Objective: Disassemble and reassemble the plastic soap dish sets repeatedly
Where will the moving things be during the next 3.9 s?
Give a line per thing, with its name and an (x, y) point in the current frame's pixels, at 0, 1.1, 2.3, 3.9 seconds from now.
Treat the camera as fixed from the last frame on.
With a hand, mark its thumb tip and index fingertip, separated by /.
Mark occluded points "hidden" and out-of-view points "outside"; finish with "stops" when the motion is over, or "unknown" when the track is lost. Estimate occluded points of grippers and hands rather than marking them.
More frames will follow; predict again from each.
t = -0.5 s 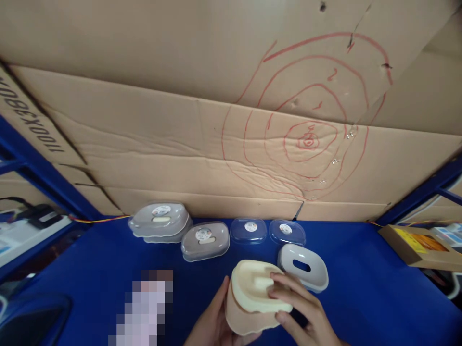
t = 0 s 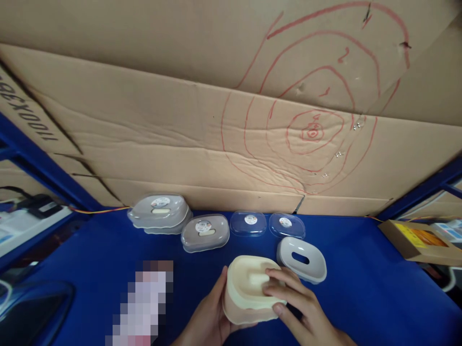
peach slotted soap dish tray: (249, 314) (243, 285) (249, 299) (249, 286)
clear soap dish lid with sticker: (249, 224) (249, 224) (251, 291) (251, 279)
cream soap dish base: (255, 282) (323, 314) (338, 316) (338, 316)
cream soap dish base: hidden (243, 281) (248, 292) (247, 279)
left hand: (233, 266)/(254, 273) (229, 264)/(239, 266) (237, 288)/(251, 269) unknown
right hand: (276, 308)/(265, 291) (324, 316)/(315, 299) (260, 325)/(252, 279) (265, 311)/(260, 270)

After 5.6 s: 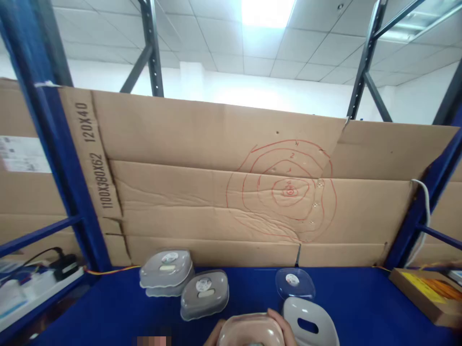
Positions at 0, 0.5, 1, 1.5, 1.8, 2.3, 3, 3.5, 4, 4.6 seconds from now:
peach slotted soap dish tray: hidden hidden outside outside outside outside outside outside outside (257, 287)
clear soap dish lid with sticker: hidden hidden outside outside outside outside outside outside outside (257, 281)
cream soap dish base: hidden hidden hidden outside outside outside outside outside outside (257, 285)

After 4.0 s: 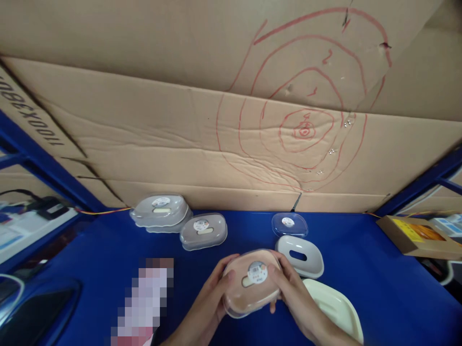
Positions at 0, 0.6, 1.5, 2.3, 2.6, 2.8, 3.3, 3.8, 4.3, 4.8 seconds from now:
peach slotted soap dish tray: (250, 284) (252, 227) (247, 228) stops
light grey slotted soap dish tray: (300, 257) (300, 257) (300, 257) (300, 257) (300, 257) (302, 245) (263, 288) (256, 290) (250, 282) (250, 279)
clear soap dish lid with sticker: (253, 278) (253, 222) (248, 223) stops
clear soap dish lid with sticker: (289, 225) (289, 225) (289, 225) (289, 225) (289, 225) (289, 225) (289, 225) (289, 225) (292, 232) (284, 234)
cream soap dish base: (334, 311) (334, 311) (317, 308) (262, 301) (258, 296) (252, 287) (233, 298) (256, 288) (250, 279) (249, 276)
cream soap dish base: (248, 281) (252, 226) (247, 227) stops
left hand: (233, 267)/(239, 257) (231, 271)/(233, 256) (247, 284)/(249, 284) (237, 277)/(259, 275) (237, 274)/(260, 276) (228, 266)/(247, 268) (233, 272)/(253, 265) (240, 283)/(246, 266) (232, 273)/(242, 260) (228, 262)/(246, 260)
right hand: (269, 264)/(263, 253) (263, 215)/(265, 212) (320, 335)/(291, 291) unknown

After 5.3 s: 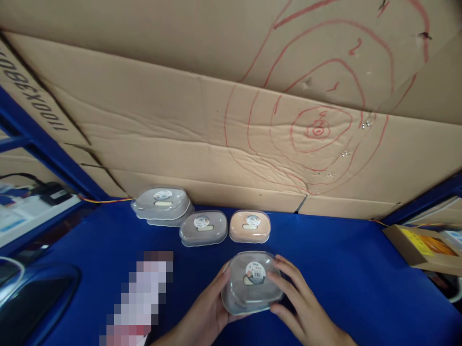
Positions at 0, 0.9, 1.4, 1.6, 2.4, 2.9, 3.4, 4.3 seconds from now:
light grey slotted soap dish tray: (252, 285) (256, 282) (306, 239) (304, 228) (295, 228) stops
dark grey slotted soap dish tray: (204, 230) (204, 230) (204, 230) (203, 230) (247, 307) (248, 314) (252, 310) (244, 308)
clear soap dish lid with sticker: (253, 277) (258, 293) (305, 234) (304, 222) (294, 222) stops
clear soap dish lid with sticker: (203, 225) (203, 225) (203, 225) (202, 225) (243, 296) (222, 258) (210, 234) (210, 234)
cream soap dish base: (250, 281) hidden hidden (303, 227) (294, 227) stops
cream soap dish base: (205, 229) (205, 229) (205, 229) (206, 228) (245, 307) (249, 312) (247, 312) (293, 279)
left hand: (229, 266)/(248, 260) (253, 312)/(248, 272) (233, 269)/(233, 251) (219, 260)/(219, 232) (247, 334)/(248, 272) (223, 274)/(226, 245) (237, 329)/(259, 288) outside/(248, 295)
right hand: (275, 302)/(267, 275) (274, 296)/(277, 255) (327, 229)/(322, 226) (323, 230)/(321, 224) outside/(262, 271) outside/(256, 279) outside/(255, 279) (311, 308)/(298, 256)

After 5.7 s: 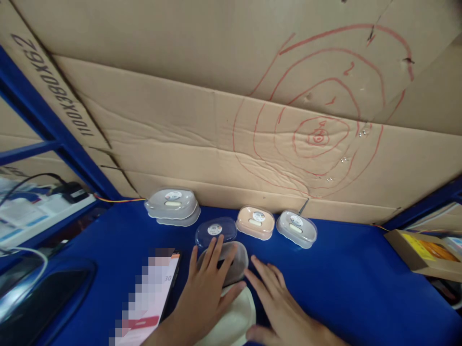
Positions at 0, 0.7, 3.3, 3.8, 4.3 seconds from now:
peach slotted soap dish tray: (255, 224) (255, 229) (262, 254) stops
cream soap dish base: (255, 223) (258, 230) (298, 309) stops
cream soap dish base: (235, 319) (235, 319) (211, 308) (213, 304) (213, 304)
left hand: (239, 280)/(238, 247) (235, 275)/(237, 248) (254, 315)/(270, 313) (264, 302)/(271, 298) unknown
right hand: (244, 335)/(242, 269) (255, 243)/(256, 220) (272, 283)/(254, 239) (302, 247)/(291, 214) (289, 250)/(294, 218)

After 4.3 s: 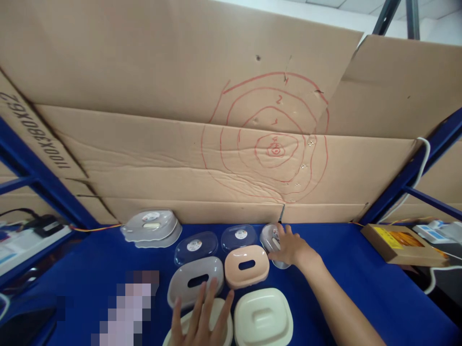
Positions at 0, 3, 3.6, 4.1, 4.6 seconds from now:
light grey slotted soap dish tray: (274, 245) (282, 248) (279, 257) stops
clear soap dish lid with sticker: (274, 238) (267, 230) stops
cream soap dish base: hidden (254, 315) (256, 318) (249, 311) (324, 315)
right hand: (270, 257)/(275, 225) (294, 270)/(277, 225) (286, 283)/(267, 235) outside/(237, 269) outside/(307, 286)

